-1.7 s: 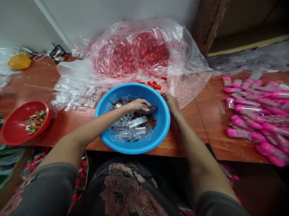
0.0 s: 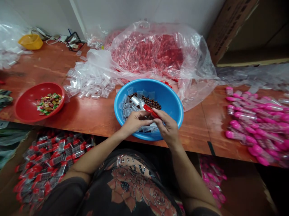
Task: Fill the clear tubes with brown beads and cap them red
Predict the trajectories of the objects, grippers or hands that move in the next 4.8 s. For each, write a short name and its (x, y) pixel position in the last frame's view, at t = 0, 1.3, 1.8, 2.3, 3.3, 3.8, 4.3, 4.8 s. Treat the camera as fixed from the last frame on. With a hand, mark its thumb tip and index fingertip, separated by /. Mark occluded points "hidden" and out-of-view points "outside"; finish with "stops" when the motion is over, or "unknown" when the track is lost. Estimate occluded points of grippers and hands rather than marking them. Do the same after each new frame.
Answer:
clear plastic tube: (146, 116) (143, 127) (142, 131) (98, 112) stops
red plastic cap: (150, 111) (144, 119) (141, 124) (102, 108) stops
clear plastic tube: hidden hidden hidden hidden hidden (147, 106) (157, 106) (161, 106)
left hand: (155, 122)/(157, 116) (145, 110)/(151, 109) (142, 115)/(146, 111) (102, 103)/(101, 107) (156, 98)/(155, 93) (150, 108)/(149, 104) (157, 109)/(157, 107) (158, 108)/(160, 105)
right hand: (151, 120)/(151, 109) (140, 131)/(145, 112) (136, 134)/(135, 121) (180, 99)/(179, 98) (166, 89)/(166, 90) (167, 91)/(168, 87) (166, 93)/(168, 87) (171, 91)/(170, 87)

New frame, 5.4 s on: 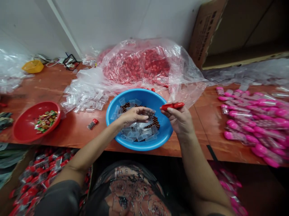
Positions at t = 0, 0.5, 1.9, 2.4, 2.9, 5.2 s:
clear plastic tube: (149, 113) (139, 122) (136, 129) (136, 137) (132, 135) hidden
red plastic cap: (172, 106) (147, 118) (140, 124) (138, 129) (136, 127) hidden
left hand: (149, 119)/(154, 111) (143, 127)/(147, 120) (141, 132)/(144, 126) (136, 120)/(146, 124) (128, 117)/(139, 118) (138, 112)/(145, 115)
right hand: (167, 108)/(171, 103) (149, 121)/(153, 115) (138, 137)/(141, 124) (133, 142)/(140, 125) (145, 130)/(146, 134) unknown

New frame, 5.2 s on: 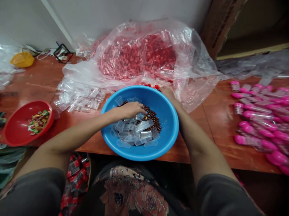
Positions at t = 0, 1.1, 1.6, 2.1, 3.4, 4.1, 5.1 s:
clear plastic tube: hidden (152, 116) (156, 116) (157, 114) (130, 132) (126, 138) (121, 146)
red plastic cap: hidden (198, 122) (194, 132) (194, 136) (151, 121) (138, 129) (133, 132)
left hand: (136, 113)/(145, 116) (151, 118)/(153, 116) (154, 119)/(156, 116) (156, 118)/(157, 113) (136, 135)/(141, 124) (133, 139)/(139, 128) (124, 124)/(136, 119)

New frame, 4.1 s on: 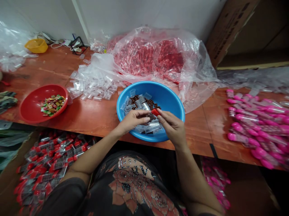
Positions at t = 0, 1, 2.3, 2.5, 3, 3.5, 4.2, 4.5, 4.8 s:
clear plastic tube: (148, 116) (144, 122) hidden hidden (99, 112) stops
red plastic cap: (156, 112) (150, 116) (100, 107) (101, 107) stops
clear plastic tube: hidden hidden hidden hidden hidden hidden (152, 105) (149, 105) (158, 111)
left hand: (151, 120)/(155, 113) (145, 106)/(152, 106) (105, 104)/(105, 105) (111, 100)/(109, 99) (158, 121)/(161, 117) (142, 110)/(144, 108) (153, 104)/(154, 104) (149, 106)/(150, 105) (158, 111)/(158, 111)
right hand: (159, 118)/(156, 109) (149, 126)/(153, 115) (185, 107)/(193, 101) (186, 104)/(186, 102) (166, 115)/(160, 111) (169, 108)/(166, 105) (187, 100)/(189, 93) (182, 103)/(180, 98) (176, 103)/(173, 101)

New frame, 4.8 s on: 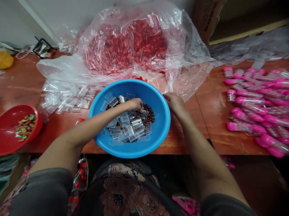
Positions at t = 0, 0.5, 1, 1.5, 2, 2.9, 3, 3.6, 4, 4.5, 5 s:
clear plastic tube: (143, 112) (149, 114) (142, 111) (131, 118) (132, 124) (130, 128) (131, 129) (128, 128) (129, 133) stops
red plastic cap: hidden hidden (174, 101) (156, 109) (141, 114) (143, 127) (144, 126) (140, 122) (141, 125) (142, 127) (135, 129)
left hand: (142, 112)/(143, 112) (147, 115)/(147, 112) (140, 116)/(144, 111) (132, 123)/(135, 118) (133, 129)/(137, 122) (128, 133)/(134, 125) (128, 134)/(135, 125) (127, 133)/(133, 124) (129, 139)/(132, 128) (130, 143)/(133, 131) (131, 142)/(132, 130)
right hand: (163, 98)/(160, 96) (162, 100)/(159, 98) (175, 93)/(176, 89) (159, 107)/(161, 101) (145, 114)/(141, 109) (139, 130)/(136, 127) (138, 130)/(137, 125) (146, 123)/(146, 112) (149, 128)/(151, 120) (144, 132)/(141, 121) (131, 143)/(135, 127)

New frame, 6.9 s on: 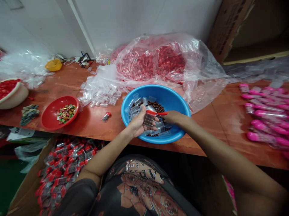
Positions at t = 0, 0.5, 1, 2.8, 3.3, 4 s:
clear plastic tube: (149, 121) (154, 125) (155, 126) hidden hidden hidden
red plastic cap: (154, 113) (156, 117) (162, 117) hidden hidden hidden
left hand: (143, 105)/(157, 112) (154, 110)/(161, 119) (156, 109)/(163, 116) (112, 116)/(108, 116) unknown

